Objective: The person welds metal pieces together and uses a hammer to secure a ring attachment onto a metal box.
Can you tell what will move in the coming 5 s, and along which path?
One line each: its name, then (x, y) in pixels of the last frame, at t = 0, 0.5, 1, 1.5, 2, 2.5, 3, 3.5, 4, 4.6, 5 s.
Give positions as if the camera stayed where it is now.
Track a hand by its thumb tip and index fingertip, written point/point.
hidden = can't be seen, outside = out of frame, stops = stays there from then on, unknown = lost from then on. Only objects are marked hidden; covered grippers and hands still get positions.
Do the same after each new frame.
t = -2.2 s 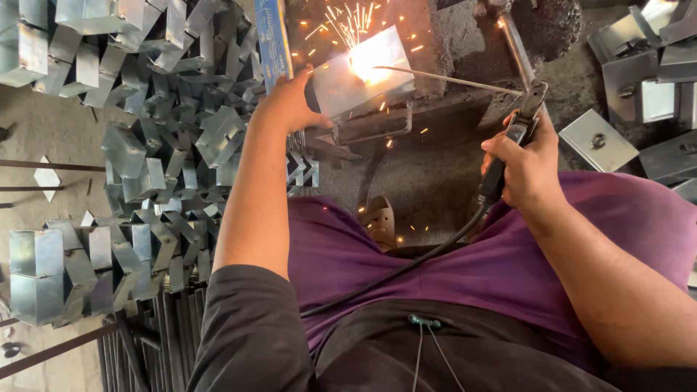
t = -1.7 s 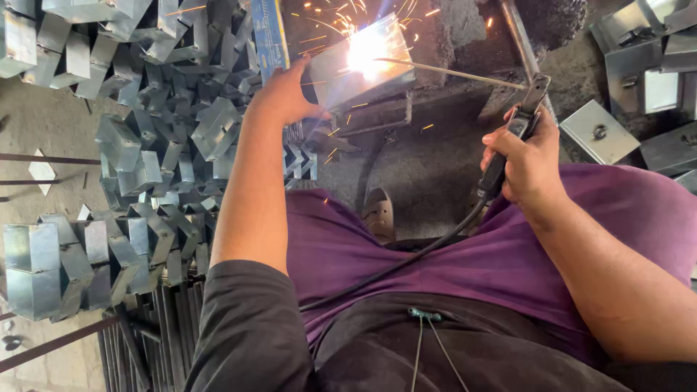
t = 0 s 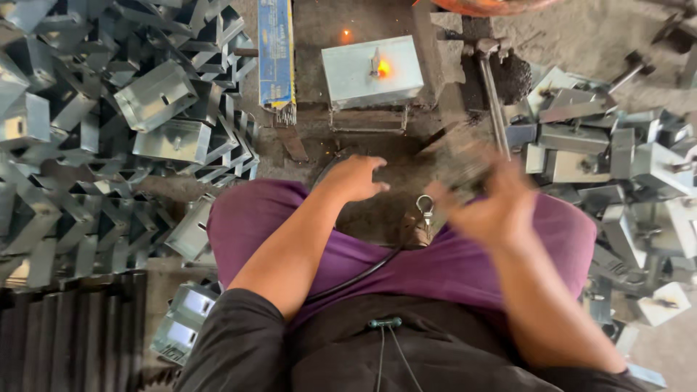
welding electrode holder with rod and cable: (466, 166) (376, 193) (369, 190) (372, 187) (368, 191) (371, 187) (371, 183) (367, 181) (668, 181) (571, 223) (528, 242)
galvanized metal box with welded tab: (372, 72) (372, 72) (372, 72) (372, 72) (372, 72) (372, 72) (372, 72) (372, 72) (372, 72) (344, 60) (338, 58)
left hand: (386, 189)/(384, 162) (385, 191)/(385, 186) (393, 193)/(390, 190) (391, 192)/(392, 186) (386, 187)/(389, 182) (393, 190)/(392, 186) (390, 190)/(386, 184) (389, 205)/(383, 196) (373, 244)/(378, 235) (323, 107)/(304, 20) (336, 92)/(345, 39)
right hand: (439, 186)/(460, 150) (368, 210)/(376, 167) (362, 205)/(369, 165) (364, 205)/(373, 162) (360, 207)/(369, 165) (365, 203)/(371, 163) (364, 202)/(374, 160) (361, 196)/(372, 153) (696, 153)/outside (532, 218)/(525, 210) (531, 238)/(526, 246)

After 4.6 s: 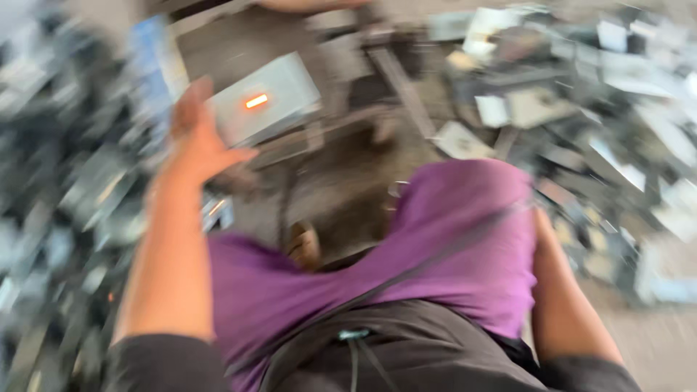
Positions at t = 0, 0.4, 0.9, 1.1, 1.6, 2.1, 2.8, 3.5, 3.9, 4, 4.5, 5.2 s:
welding electrode holder with rod and cable: (555, 187) (521, 214) hidden hidden hidden hidden hidden hidden hidden hidden hidden hidden
galvanized metal box with welded tab: (262, 101) (256, 104) (561, 108) (628, 157) hidden hidden hidden hidden hidden hidden hidden hidden
slotted galvanized metal box: (103, 197) (103, 197) (103, 197) (103, 197) (103, 197) (103, 197) (114, 188) (295, 136) (294, 144) (302, 147) (335, 161) (290, 151)
steel ring attachment: hidden hidden hidden hidden hidden hidden hidden hidden hidden hidden outside (282, 111)
left hand: (252, 155)/(202, 83) (253, 141)/(247, 87) (522, 183)/(550, 103) (431, 203)/(445, 159) (155, 226)/(137, 223) (169, 233)/(155, 230) (109, 212)/(94, 207) (277, 169)/(280, 155) (335, 31)/(325, 18) outside outside (259, 88)/(266, 90)
right hand: (516, 189)/(508, 182) (524, 209)/(521, 218) (524, 227)/(522, 233) (555, 226)/(551, 229) (489, 102)/(491, 100) (428, 108)/(433, 108) (399, 119)/(407, 118) (369, 132)/(370, 125) (333, 163)/(336, 133) (335, 164)/(338, 131) (346, 151)/(348, 124) (396, 105)/(408, 82)

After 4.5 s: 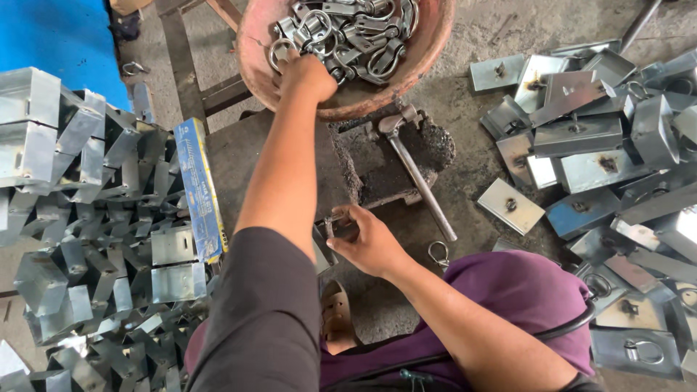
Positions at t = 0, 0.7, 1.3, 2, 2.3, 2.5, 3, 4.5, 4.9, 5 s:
welding electrode holder with rod and cable: hidden hidden hidden hidden hidden hidden hidden (696, 241) (582, 229) (494, 218)
slotted galvanized metal box: (323, 248) (279, 240) (279, 240) (279, 240) (277, 225) (282, 226) (207, 240) (244, 194) stops
steel ring attachment: (285, 54) (265, 209) (262, 212) (271, 208) (273, 206) (276, 208) (187, 203) (245, 179) stops
metal-handled hammer: (419, 180) (388, 160) (384, 165) (328, 229) (300, 262) (331, 227) (382, 177) (369, 193) stops
left hand: (325, 79)/(314, 70) (241, 193)/(250, 191) (253, 196)/(250, 191) (261, 191)/(262, 188) (272, 196)/(268, 187) (263, 194)/(256, 181) (221, 248)/(213, 253) (240, 177)/(235, 173) stops
right hand: (330, 244)/(335, 211) (386, 188)/(396, 166) (393, 199)/(403, 186) (349, 288)/(357, 276) (335, 291)/(345, 290) (360, 258)/(371, 255) (418, 203)/(420, 173) outside (592, 177)/(587, 169) (506, 187)/(509, 180)

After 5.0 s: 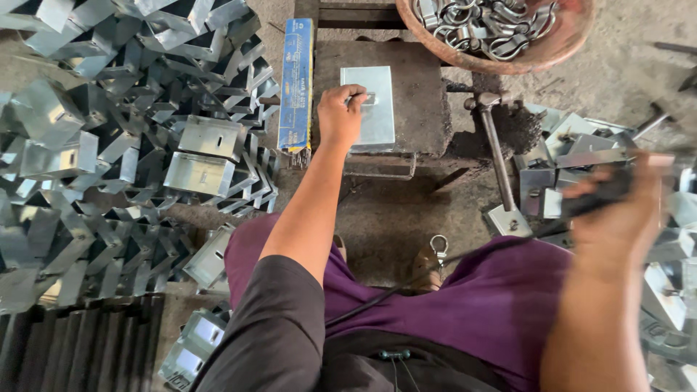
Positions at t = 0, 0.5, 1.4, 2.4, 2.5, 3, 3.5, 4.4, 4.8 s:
welding electrode holder with rod and cable: (610, 187) (487, 177) (473, 181) (471, 183) (471, 183) (470, 183) (469, 180) (502, 173) (510, 176)
left hand: (362, 96)/(361, 91) (354, 99)/(354, 95) (354, 96)/(352, 94) (353, 98)/(351, 93) (355, 98)/(351, 94) (354, 99)/(352, 95) (347, 102)/(346, 92) (379, 144)/(325, 127) (377, 152)/(327, 134)
right hand: (643, 160)/(635, 161) (458, 179)/(484, 167) (441, 192)/(464, 177) (443, 193)/(464, 182) (442, 192)/(464, 180) (440, 193)/(461, 181) (440, 191)/(461, 180) (483, 166)/(503, 161) (489, 168)/(510, 165)

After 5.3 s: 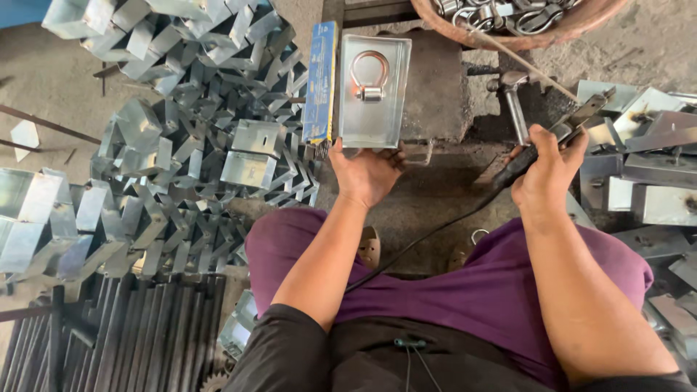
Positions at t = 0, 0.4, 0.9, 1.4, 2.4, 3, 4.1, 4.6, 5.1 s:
welding electrode holder with rod and cable: (550, 142) (528, 154) (497, 155) (491, 158) (492, 159) (492, 158) (375, 193) (365, 177) (364, 177)
slotted galvanized metal box: (372, 91) (390, 108) (387, 104) (389, 97) (393, 95) (394, 95) (367, 87) stops
steel ring attachment: (369, 78) (390, 101) (389, 97) hidden hidden hidden (360, 87) hidden hidden
left hand: (338, 138)/(383, 133) (358, 143)/(349, 81) (350, 138)/(345, 83) (351, 135)/(347, 82) (353, 132)/(348, 79) (353, 133)/(347, 80) (455, 209)/(458, 189) (463, 211)/(467, 190) (468, 209)/(472, 187)
right hand: (539, 127)/(564, 118) (514, 137)/(531, 125) (474, 155)/(495, 142) (467, 160)/(489, 149) (470, 159)/(489, 149) (470, 159)/(488, 150) (373, 211)/(379, 169) (363, 195)/(365, 155) (364, 195)/(363, 156)

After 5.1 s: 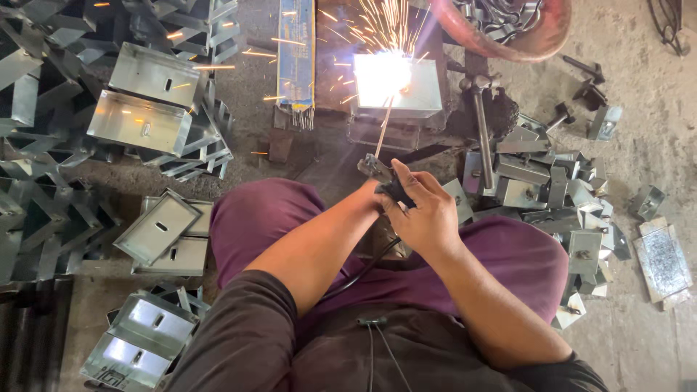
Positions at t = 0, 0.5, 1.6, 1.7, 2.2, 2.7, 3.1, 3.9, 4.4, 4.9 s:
welding electrode holder with rod and cable: (388, 181) (388, 180) (457, 162) (525, 158) (531, 277) (505, 301) hidden hidden hidden hidden
slotted galvanized metal box: (397, 85) (397, 85) (397, 85) (397, 85) (393, 86) (462, 148) (681, 221) hidden hidden hidden
slotted galvanized metal box: (139, 123) (139, 123) (139, 123) (139, 123) (139, 123) (139, 123) (139, 123) (139, 123) (139, 123) (242, 134)
left hand: (413, 209)/(413, 188) (412, 209)/(412, 187) (401, 214)/(403, 188) (401, 211)/(406, 177) (338, 121)/(344, 42) (414, 158)/(445, 129) (563, 219)/(587, 180) (179, 189)/(161, 182) (184, 179)/(160, 165) (197, 125)/(191, 108)
right hand: (380, 199)/(395, 158) (382, 199)/(395, 158) (448, 171)/(481, 138) (542, 162)/(551, 144) (554, 266)/(537, 264) (519, 301)/(510, 311) (522, 313)/(516, 321) (522, 188)/(518, 193) (485, 171)/(484, 176) (484, 156)/(483, 156)

